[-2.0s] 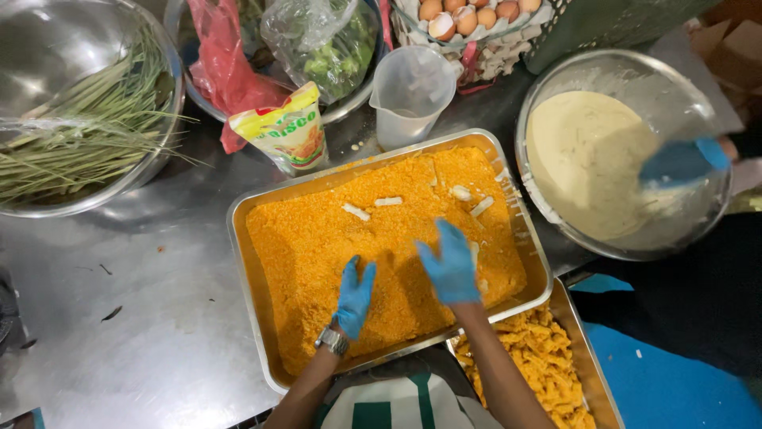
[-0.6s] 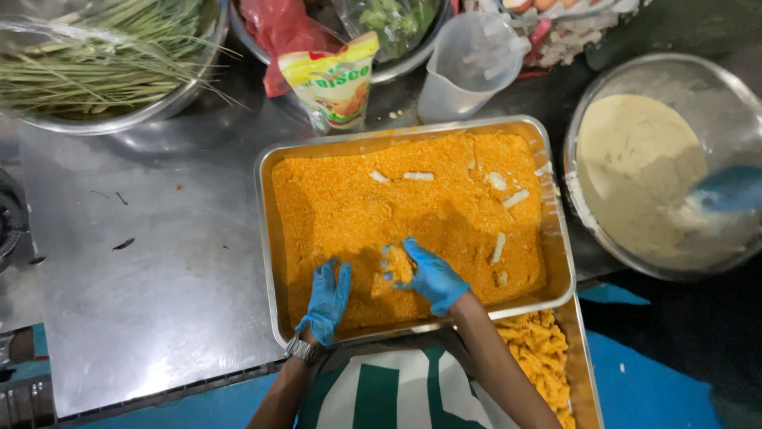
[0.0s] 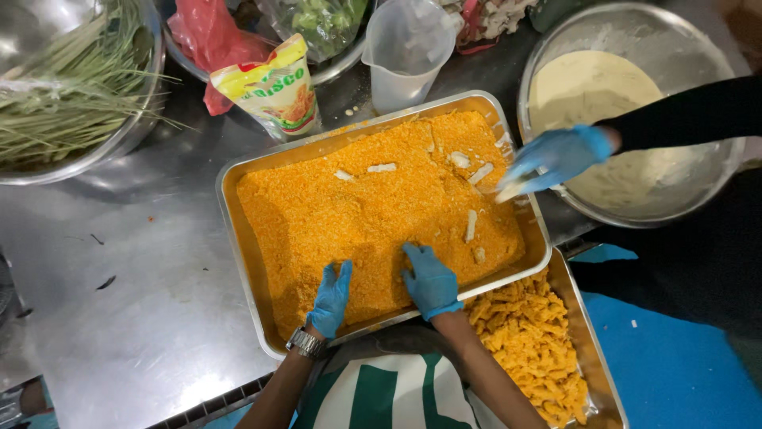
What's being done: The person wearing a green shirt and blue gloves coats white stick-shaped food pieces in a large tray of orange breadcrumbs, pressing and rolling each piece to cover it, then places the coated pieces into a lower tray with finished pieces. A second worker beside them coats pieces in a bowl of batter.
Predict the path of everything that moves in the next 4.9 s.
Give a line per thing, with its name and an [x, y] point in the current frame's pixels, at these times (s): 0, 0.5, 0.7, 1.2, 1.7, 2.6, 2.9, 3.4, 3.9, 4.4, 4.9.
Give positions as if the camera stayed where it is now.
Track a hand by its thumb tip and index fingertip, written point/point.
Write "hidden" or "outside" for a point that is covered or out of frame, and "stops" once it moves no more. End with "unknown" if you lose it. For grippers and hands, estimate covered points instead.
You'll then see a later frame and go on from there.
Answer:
crumb-coated stick: hidden hidden hidden hidden hidden [397, 264] [440, 279] hidden hidden hidden hidden
left hand: [328, 265]/[347, 255] [388, 266]/[385, 241] [370, 264]/[359, 249] [365, 270]/[365, 247] [362, 284]/[347, 244] [342, 242]/[327, 230] [366, 240]/[361, 211] [399, 230]/[396, 193] [337, 248]/[340, 232] [325, 260]/[322, 246] [340, 243]/[343, 230]
right hand: [404, 272]/[406, 246] [536, 313]/[534, 302] [549, 330]/[556, 324] [395, 239]/[416, 208] [397, 237]/[407, 225] [411, 228]/[379, 243] [451, 263]/[440, 256] [550, 314]/[561, 307] [364, 250]/[374, 231] [367, 226]/[364, 228] [398, 248]/[402, 231]

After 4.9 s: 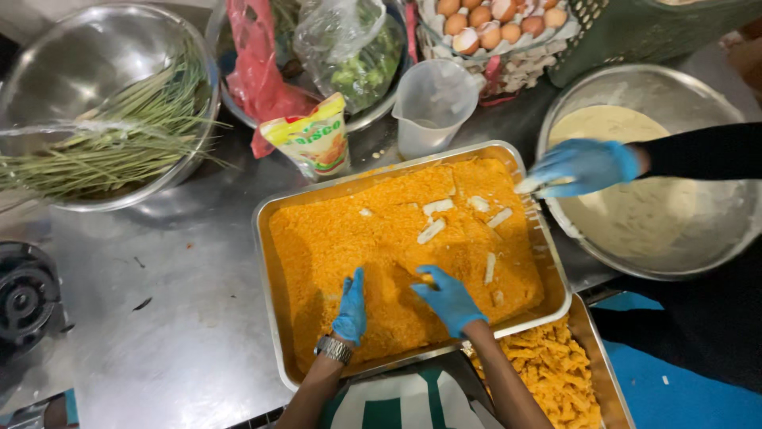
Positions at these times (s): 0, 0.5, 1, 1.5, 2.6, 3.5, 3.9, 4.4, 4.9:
white battered stick: [431, 231] [420, 248] [410, 265] [401, 280] hidden hidden hidden hidden hidden
white battered stick: [438, 206] hidden hidden hidden hidden [393, 282] [399, 288] [423, 317] [452, 352]
left hand: [360, 278]/[363, 265] [442, 242]/[422, 216] [384, 274]/[375, 257] [369, 290]/[356, 270] [351, 270]/[345, 259] [391, 301]/[382, 271] [366, 310]/[352, 286] [333, 321]/[325, 296] [324, 275]/[327, 248]
right hand: [417, 287]/[421, 270] [548, 369]/[557, 369] [418, 272]/[435, 260] [406, 251]/[395, 259] [390, 291]/[397, 268] [412, 258]/[381, 263] [417, 259]/[384, 267] [371, 287]/[360, 290] [433, 326]/[405, 319]

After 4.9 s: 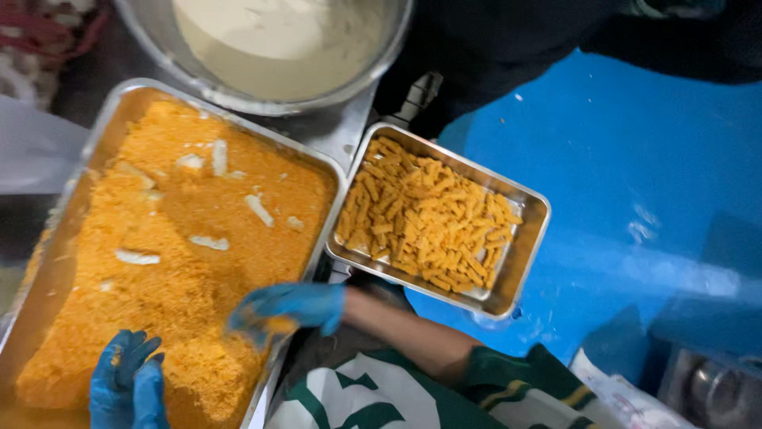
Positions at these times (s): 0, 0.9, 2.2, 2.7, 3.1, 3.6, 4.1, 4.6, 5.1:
left hand: [152, 365]/[127, 342] [99, 306]/[90, 290] [193, 308]/[191, 288] [209, 301]/[208, 287] [206, 286]/[203, 287] [178, 366]/[180, 344] [150, 368]/[152, 346] [159, 367]/[162, 339] [182, 319]/[177, 312]
right hand: [262, 309]/[244, 324] [314, 239]/[307, 223] [195, 255]/[197, 242] [258, 297]/[261, 260] [238, 270]/[237, 243] [186, 312]/[171, 286] [138, 330]/[136, 313] [136, 315]/[147, 326] [231, 294]/[226, 277]

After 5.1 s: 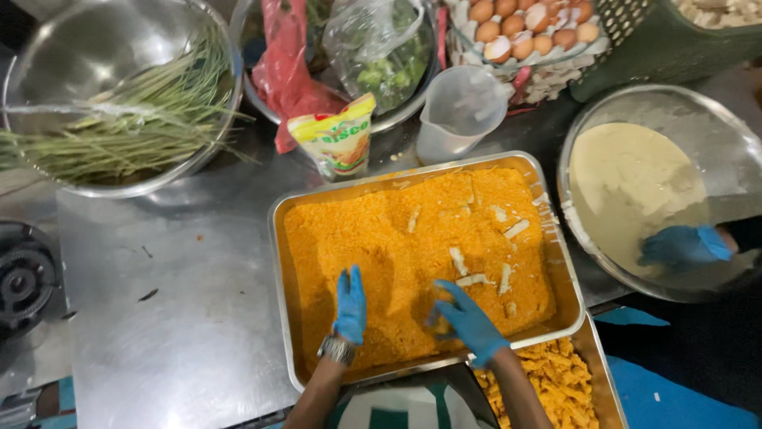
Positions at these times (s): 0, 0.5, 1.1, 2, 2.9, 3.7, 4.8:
left hand: [359, 268]/[355, 258] [400, 196]/[404, 189] [406, 202]/[403, 200] [365, 258]/[346, 225] [362, 293]/[342, 272] [365, 282]/[360, 273] [369, 283]/[349, 270]
right hand: [439, 304]/[434, 287] [580, 391]/[582, 389] [424, 241]/[424, 247] [386, 221]/[392, 214] [391, 302]/[394, 278] [380, 324]/[381, 310] [520, 310]/[485, 294]

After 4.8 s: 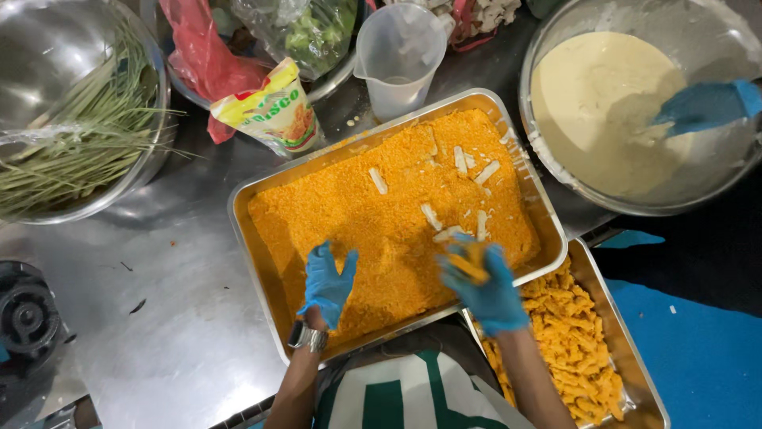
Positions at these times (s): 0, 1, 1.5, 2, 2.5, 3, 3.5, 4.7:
left hand: [349, 255]/[328, 247] [368, 263]/[354, 251] [317, 242]/[320, 232] [339, 226]/[336, 208] [336, 218]/[334, 201] [335, 199]/[331, 191] [389, 176]/[363, 173] [355, 240]/[350, 226]
right hand: [498, 254]/[463, 244] [392, 252]/[419, 230] [386, 223]/[396, 206] [358, 206]/[374, 204] [336, 202]/[352, 183] [407, 224]/[409, 207] [528, 316]/[526, 292] [372, 218]/[373, 213]

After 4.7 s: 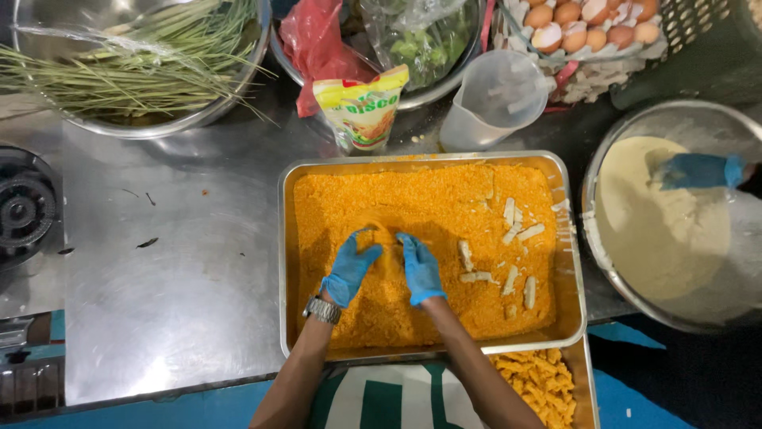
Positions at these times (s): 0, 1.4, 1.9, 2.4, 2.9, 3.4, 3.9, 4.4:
left hand: [380, 251]/[377, 235] [397, 215]/[397, 203] [375, 284]/[362, 265] [379, 254]/[382, 246] [384, 289]/[379, 273] [354, 238]/[338, 219] [373, 236]/[367, 220] [431, 253]/[401, 234]
right hand: [404, 236]/[403, 230] [558, 400]/[575, 406] [401, 297]/[430, 267] [411, 255]/[411, 250] [392, 287]/[416, 278] [413, 236]/[428, 216] [390, 263]/[397, 247] [405, 291]/[394, 290]

